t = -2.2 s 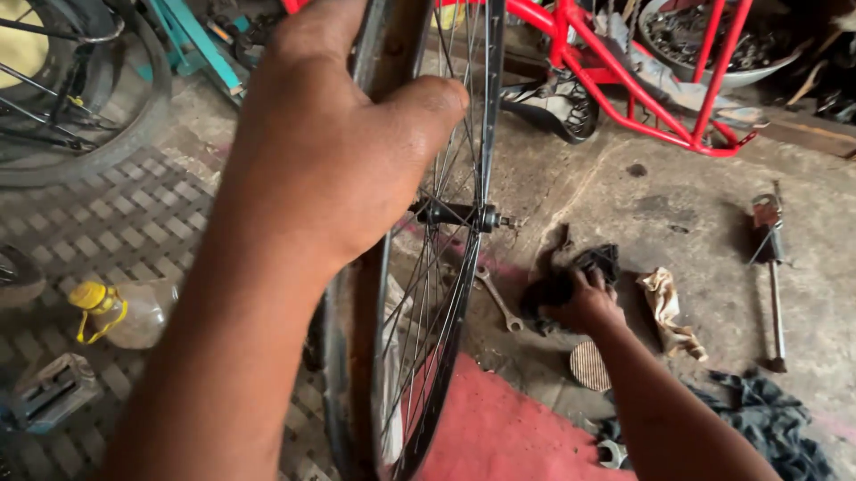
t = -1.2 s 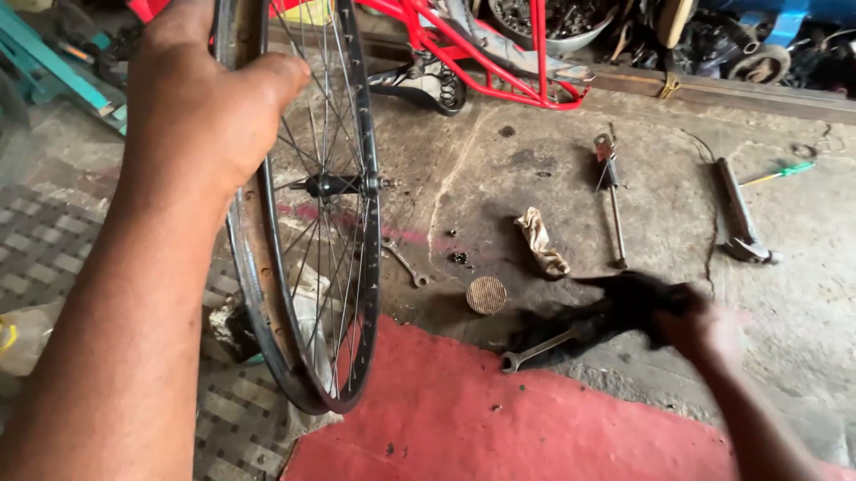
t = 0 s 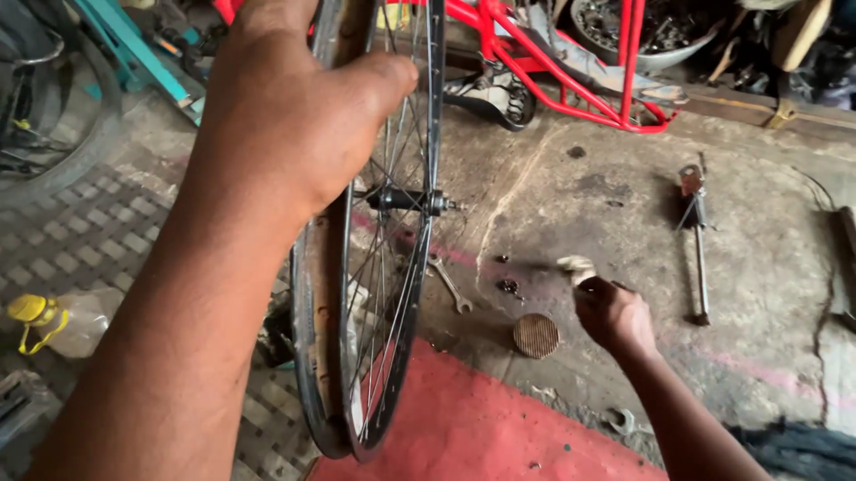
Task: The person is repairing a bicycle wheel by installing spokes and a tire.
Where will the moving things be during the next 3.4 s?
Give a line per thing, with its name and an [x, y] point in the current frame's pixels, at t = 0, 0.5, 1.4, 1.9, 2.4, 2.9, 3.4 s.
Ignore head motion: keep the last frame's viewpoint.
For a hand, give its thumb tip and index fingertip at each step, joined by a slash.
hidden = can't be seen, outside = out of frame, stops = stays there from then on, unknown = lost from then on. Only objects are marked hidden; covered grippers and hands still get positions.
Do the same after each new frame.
black spoked bicycle wheel: [401, 200] [426, 203] outside outside outside [669, 294] [663, 291]
crumpled beige rag: [580, 274] [549, 295] outside hidden hidden hidden hidden
small round brown tin: [536, 335] [532, 326] outside outside hidden hidden hidden
large open-end wrench: [639, 428] [639, 428] [639, 428] [639, 428] [639, 428] [650, 417] outside
left hand: [406, 62]/outside [423, 106]/[400, 45] outside outside [743, 349]/[760, 303] [539, 260]/[548, 209] [539, 256]/[544, 192]
right hand: [579, 292]/[583, 289] [511, 349]/[543, 298] outside outside [705, 456]/[707, 431] [677, 422]/[660, 396] outside

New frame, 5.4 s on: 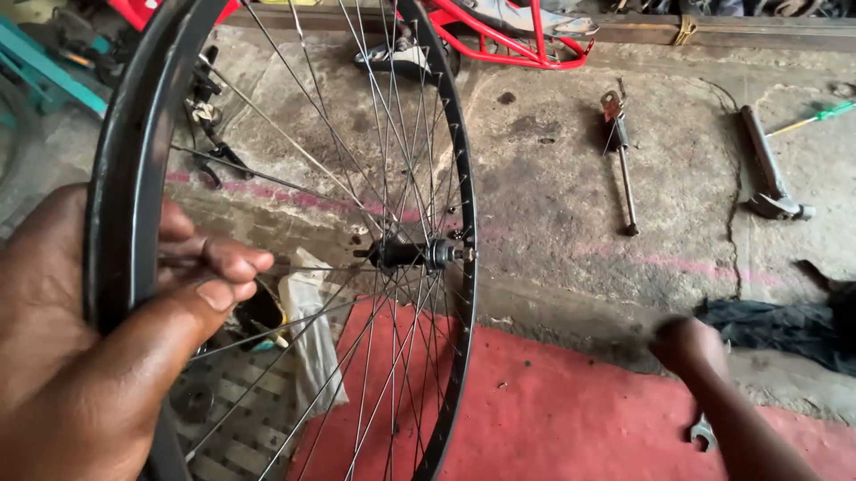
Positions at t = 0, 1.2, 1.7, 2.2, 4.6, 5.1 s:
black spoked bicycle wheel: [405, 254] hidden hidden [481, 258] hidden hidden
black rag: [843, 310] [843, 310] [843, 310] outside hidden hidden
dark blue-grey cloth: [769, 325] [769, 325] [769, 325] outside hidden hidden
long metal rod tool with dark end: [622, 160] [744, 144] [703, 93] stops
right hand: [650, 339]/[668, 347] [738, 196]/[716, 201] [726, 251]/[754, 232] outside unknown

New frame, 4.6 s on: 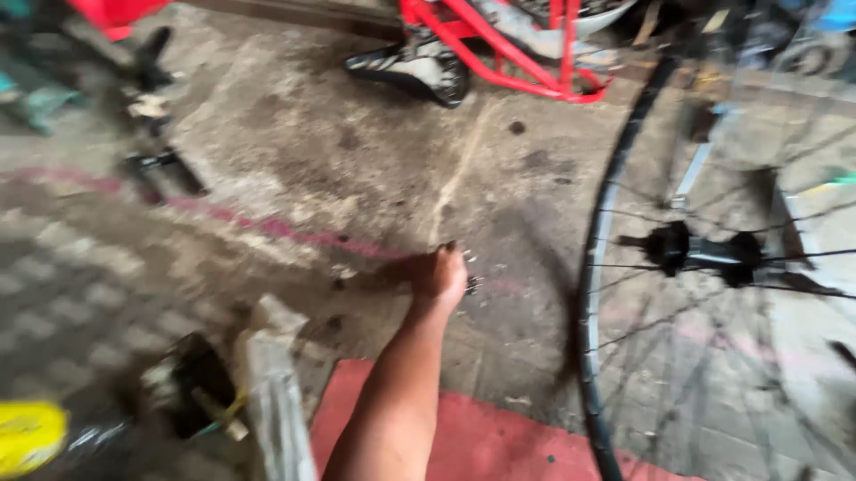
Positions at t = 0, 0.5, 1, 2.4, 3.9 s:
black spoked bicycle wheel: hidden hidden [727, 260] hidden [685, 197]
left hand: [453, 256]/[452, 256] [326, 342]/[322, 329] outside unknown

